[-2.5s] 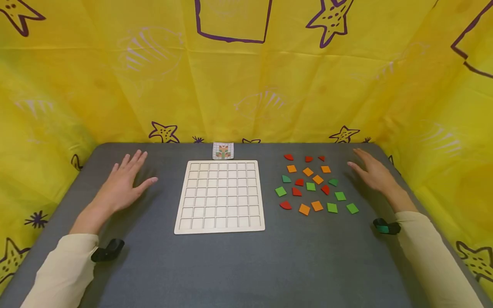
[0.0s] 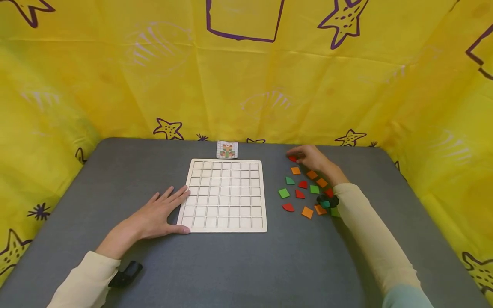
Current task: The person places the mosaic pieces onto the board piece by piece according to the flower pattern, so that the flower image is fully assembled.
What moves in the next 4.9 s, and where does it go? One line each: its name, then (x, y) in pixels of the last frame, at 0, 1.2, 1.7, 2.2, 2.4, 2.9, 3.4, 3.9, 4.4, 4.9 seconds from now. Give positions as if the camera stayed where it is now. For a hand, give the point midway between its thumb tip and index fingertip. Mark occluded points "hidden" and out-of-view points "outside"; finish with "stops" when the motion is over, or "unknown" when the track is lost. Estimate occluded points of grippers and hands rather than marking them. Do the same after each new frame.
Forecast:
red quarter-circle tile: (293, 158) (299, 159) (298, 157) (292, 157) (289, 158) (277, 161) (262, 165) (250, 169) (240, 172) (236, 173)
right hand: (290, 158) (292, 157) (291, 154) (286, 155) (283, 155) (271, 156) (257, 160) (244, 163) (233, 167) (231, 169)

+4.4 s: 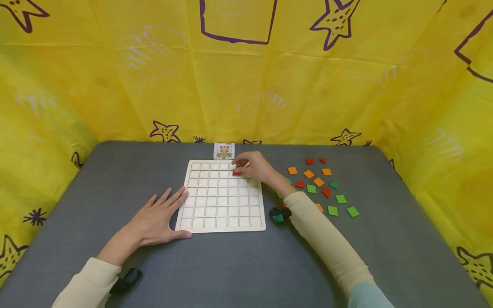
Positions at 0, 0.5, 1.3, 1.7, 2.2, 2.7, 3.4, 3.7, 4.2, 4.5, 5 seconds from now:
right hand: (230, 168) (228, 170) (229, 171) (241, 170) (270, 163) (296, 157) (318, 156) (317, 157) (320, 158) stops

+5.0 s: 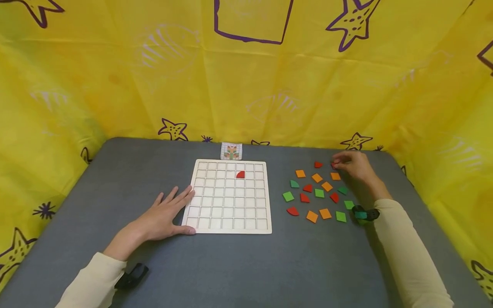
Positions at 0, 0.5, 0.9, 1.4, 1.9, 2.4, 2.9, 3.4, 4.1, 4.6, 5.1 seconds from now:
small red triangle tile: (334, 164) (329, 163) (324, 162) (311, 162) (298, 162) (285, 160) (270, 161) (253, 165) (231, 172) stops
right hand: (333, 162) (328, 160) (320, 158) (308, 158) (294, 159) (280, 158) (265, 159) (249, 163) (226, 169) stops

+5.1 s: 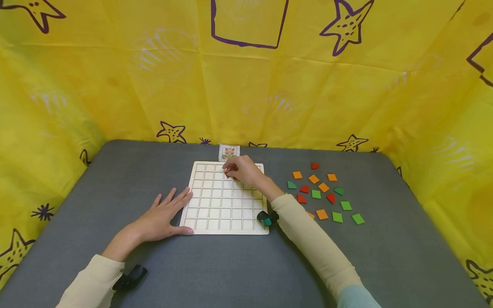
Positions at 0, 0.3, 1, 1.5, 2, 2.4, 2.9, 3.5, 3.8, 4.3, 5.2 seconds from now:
red quarter-circle tile: (315, 166) (315, 166) (315, 166) (315, 166) (316, 166) (316, 166) (314, 163) (308, 163) (302, 163) (292, 162) (272, 164)
right hand: (221, 172) (222, 172) (251, 164) (282, 161) (302, 161) (314, 161) (310, 163) (304, 163) (298, 161) (287, 159) (266, 160)

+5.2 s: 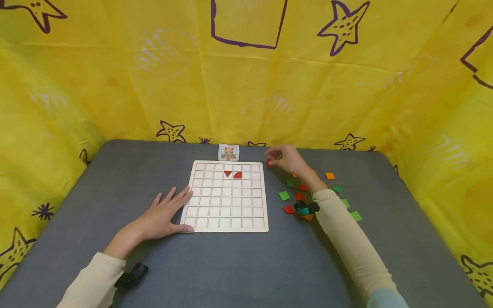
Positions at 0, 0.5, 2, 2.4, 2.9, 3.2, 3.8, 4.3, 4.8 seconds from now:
red quarter-circle tile: (271, 163) (257, 164) (219, 171) stops
right hand: (265, 159) (251, 161) (211, 169) (209, 171) (208, 172) (209, 172) (209, 171) (225, 163) (244, 164)

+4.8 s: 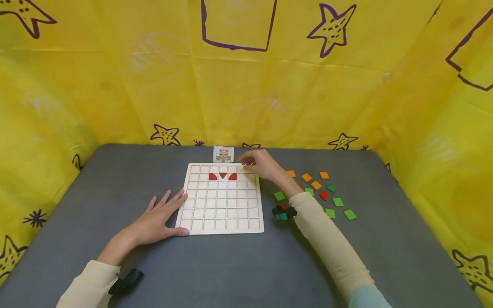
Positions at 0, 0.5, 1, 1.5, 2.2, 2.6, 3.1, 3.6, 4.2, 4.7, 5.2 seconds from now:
orange square tile: (290, 174) (290, 174) (290, 173) (291, 173) (292, 173) (289, 172) (278, 171) (269, 170) (257, 171) (239, 172) (224, 180)
right hand: (238, 166) (260, 168) (281, 169) (288, 172) (290, 171) (286, 169) (275, 168) (266, 167) (252, 168) (235, 169) (219, 177)

